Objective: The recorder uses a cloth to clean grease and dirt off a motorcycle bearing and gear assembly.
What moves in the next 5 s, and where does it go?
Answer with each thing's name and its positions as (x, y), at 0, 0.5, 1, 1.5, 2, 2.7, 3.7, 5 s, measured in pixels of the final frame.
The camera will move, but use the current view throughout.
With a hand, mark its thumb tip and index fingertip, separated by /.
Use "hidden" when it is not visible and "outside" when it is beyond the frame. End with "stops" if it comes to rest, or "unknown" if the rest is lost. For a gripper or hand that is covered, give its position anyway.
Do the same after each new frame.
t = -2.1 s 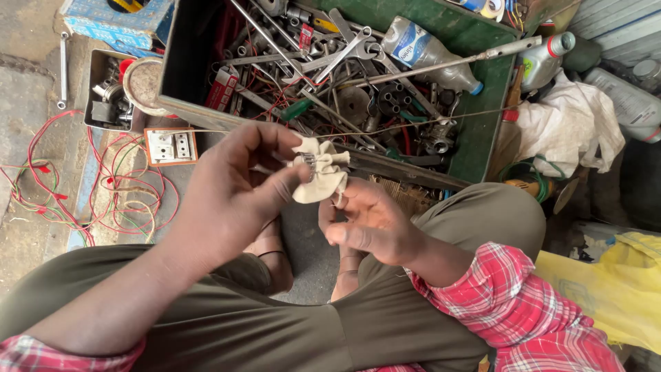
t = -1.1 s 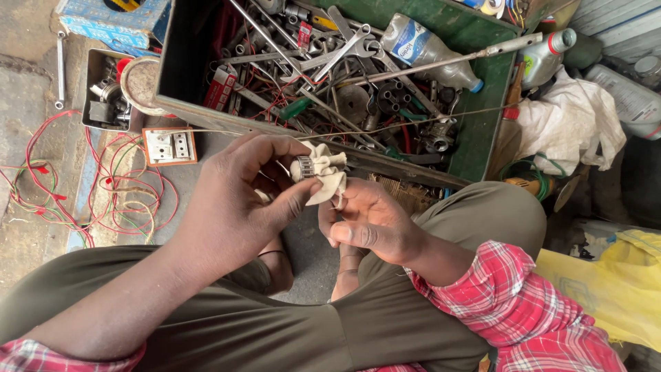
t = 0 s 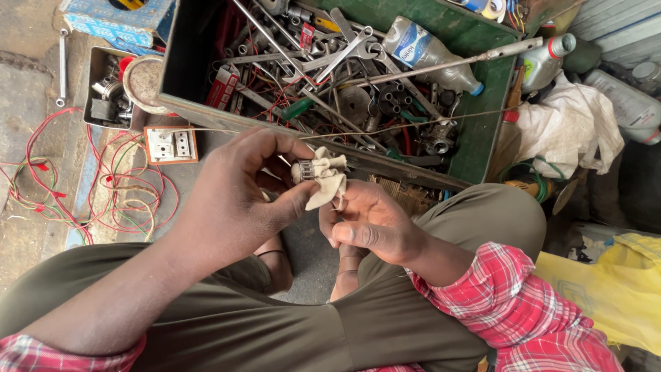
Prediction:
small beige cleaning cloth: (327, 178) (323, 173) (326, 173) (325, 168) (324, 169) (323, 169) (325, 167) (306, 196)
left hand: (310, 190)/(304, 159) (305, 179)/(309, 164) (305, 180)/(305, 160) (300, 193)/(306, 162) (305, 194)/(311, 163) (299, 187)/(295, 155) (307, 189)/(311, 145) (306, 179)/(310, 196)
right hand: (342, 233)/(312, 207) (332, 238)/(308, 200) (341, 235)/(311, 201) (339, 234)/(317, 205) (340, 234)/(313, 202) (334, 235)/(309, 201) (336, 237)/(308, 198) (309, 243)/(304, 223)

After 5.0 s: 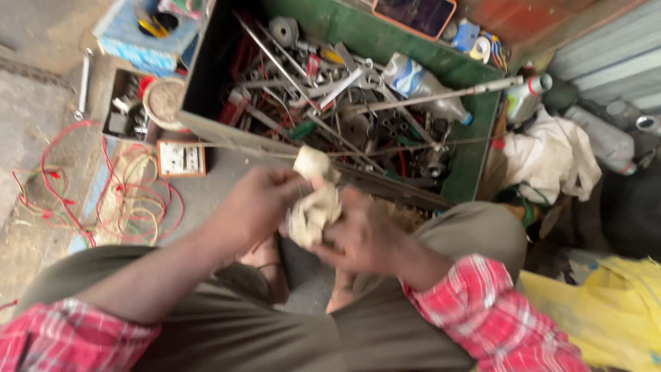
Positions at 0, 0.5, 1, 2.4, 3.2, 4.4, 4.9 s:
small metal needle bearing: hidden (298, 148) (290, 151) (267, 24) hidden hidden hidden
small beige cleaning cloth: (314, 202) (315, 154) (297, 179) (303, 109) (295, 95) (305, 122) (294, 126)
left hand: (314, 185)/(317, 201) (307, 162)/(306, 129) (308, 175)/(291, 136) (270, 9)/(262, 4) (261, 29)/(264, 9) (291, 102)/(290, 79) (279, 102)/(277, 62)
right hand: (315, 247)/(311, 228) (327, 154)/(319, 156) (309, 146)/(288, 122) (298, 65)/(292, 57) (280, 114)/(289, 94) (304, 147)/(302, 119) (301, 155)/(293, 124)

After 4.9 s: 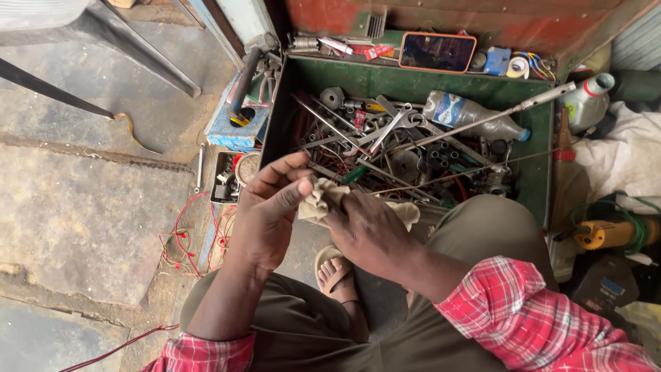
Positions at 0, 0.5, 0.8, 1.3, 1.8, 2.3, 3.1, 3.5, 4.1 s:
small metal needle bearing: hidden (303, 194) (302, 196) (312, 194) (328, 210) (322, 196) (309, 190) (315, 195) (314, 201)
small beige cleaning cloth: (325, 200) (323, 212) (324, 209) (334, 225) (353, 231) (353, 220) (358, 224) (348, 219) (355, 233)
left hand: (302, 185)/(301, 156) (303, 192)/(306, 158) (296, 194)/(303, 178) (312, 209)/(317, 181) (332, 227)/(332, 193) (326, 199)/(317, 196) (303, 203)/(312, 175) (316, 195)/(321, 199) (308, 193)/(315, 200)
right hand: (336, 224)/(323, 199) (336, 227)/(319, 207) (339, 229)/(325, 211) (328, 246)/(324, 224) (343, 209)/(334, 210) (344, 204)/(335, 211) (345, 204)/(333, 192) (340, 213)/(335, 209) (335, 224)/(343, 211)

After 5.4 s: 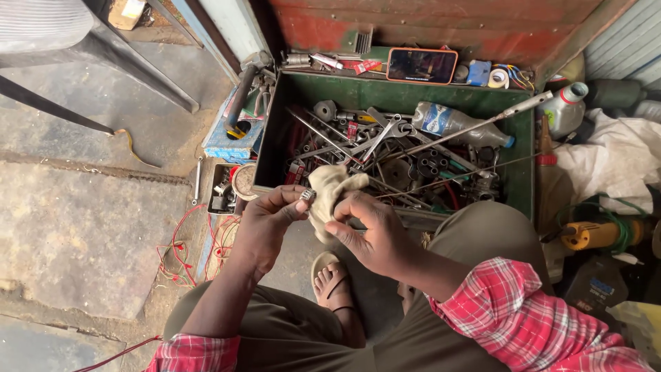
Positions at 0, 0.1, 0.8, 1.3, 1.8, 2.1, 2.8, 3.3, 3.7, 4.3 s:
small metal needle bearing: (307, 196) (307, 195) (308, 213) (324, 209) (320, 222) (323, 209) (326, 208) (326, 222) (325, 222) (336, 223)
small beige cleaning cloth: (329, 194) (332, 193) (331, 199) (339, 240) (337, 227) (339, 221) (344, 228) (343, 239) (343, 229) (347, 241)
left hand: (302, 202)/(307, 199) (303, 207)/(309, 197) (311, 222)/(319, 203) (329, 225)/(326, 191) (317, 211)/(325, 215) (319, 212)/(324, 205) (327, 225)/(328, 201) (328, 231)/(329, 214) (321, 223)/(321, 211) (329, 235)/(329, 221)
right hand: (329, 226)/(338, 220) (330, 224)/(339, 217) (326, 249)/(334, 231) (345, 217)/(356, 210) (330, 236)/(346, 222) (334, 226)/(358, 217) (341, 215)/(350, 203) (341, 219)/(355, 207) (340, 224)/(352, 210) (349, 225)/(349, 214)

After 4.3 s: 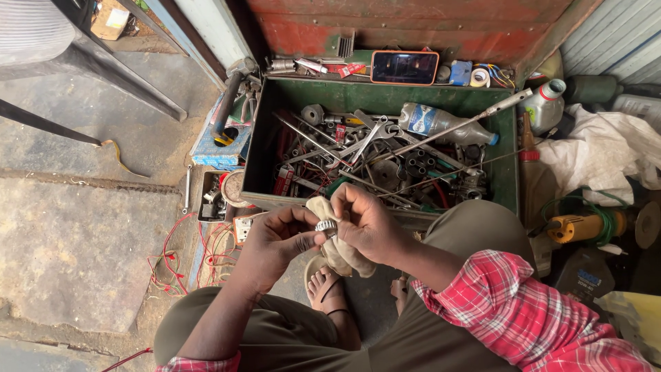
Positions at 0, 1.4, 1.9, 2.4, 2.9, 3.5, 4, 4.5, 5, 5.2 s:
small metal needle bearing: (326, 226) (329, 241) (336, 234) (314, 209) (323, 225) (331, 219) (328, 224) (328, 230) (328, 219) (328, 222)
small beige cleaning cloth: (339, 244) (332, 182) (338, 216) (337, 219) (338, 207) (350, 238) (343, 232) (341, 229) (342, 235) (342, 220)
left hand: (320, 238)/(320, 224) (326, 236)/(328, 238) (339, 252)/(335, 243) (318, 230)/(314, 222) (320, 236)/(328, 219) (325, 227)/(334, 216) (331, 238)/(332, 211) (321, 225)/(328, 225) (325, 231)/(325, 209) (326, 233)/(330, 217)
right hand: (340, 227)/(340, 216) (333, 241)/(338, 236) (336, 237)/(345, 216) (346, 213)/(333, 210) (333, 248)/(331, 242) (336, 232)/(328, 234) (335, 239)/(332, 237) stops

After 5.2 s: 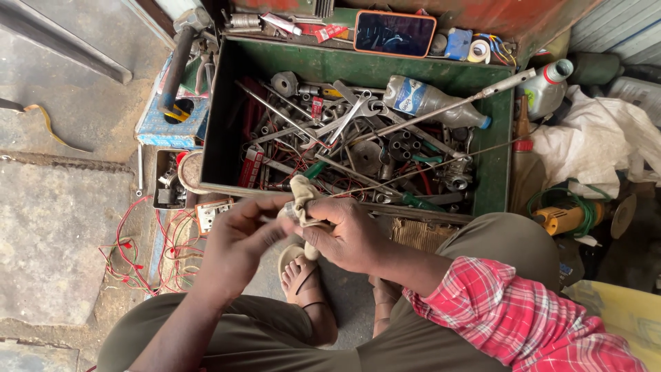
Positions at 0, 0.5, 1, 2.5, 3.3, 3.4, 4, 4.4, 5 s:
small metal needle bearing: (290, 212) (292, 217) (300, 222) (271, 220) hidden hidden hidden (276, 209) (267, 197)
small beige cleaning cloth: (306, 211) (311, 229) (313, 227) (292, 207) (292, 239) (294, 213) (301, 244) (300, 227) (307, 241)
left hand: (287, 225)/(292, 205) (284, 212)/(298, 205) (289, 217)/(301, 205) (266, 224)/(268, 207) (281, 213)/(294, 215) (283, 211)/(294, 221) (280, 217)/(278, 195) (279, 221)/(284, 191) (263, 207)/(267, 185)
right hand: (297, 230)/(300, 226) (302, 226)/(302, 224) (308, 228)/(305, 221) (297, 242)/(295, 233) (296, 268)/(300, 267) (297, 260)/(296, 256) (295, 241)/(293, 237) (298, 238)/(291, 231) (330, 219)/(282, 211)

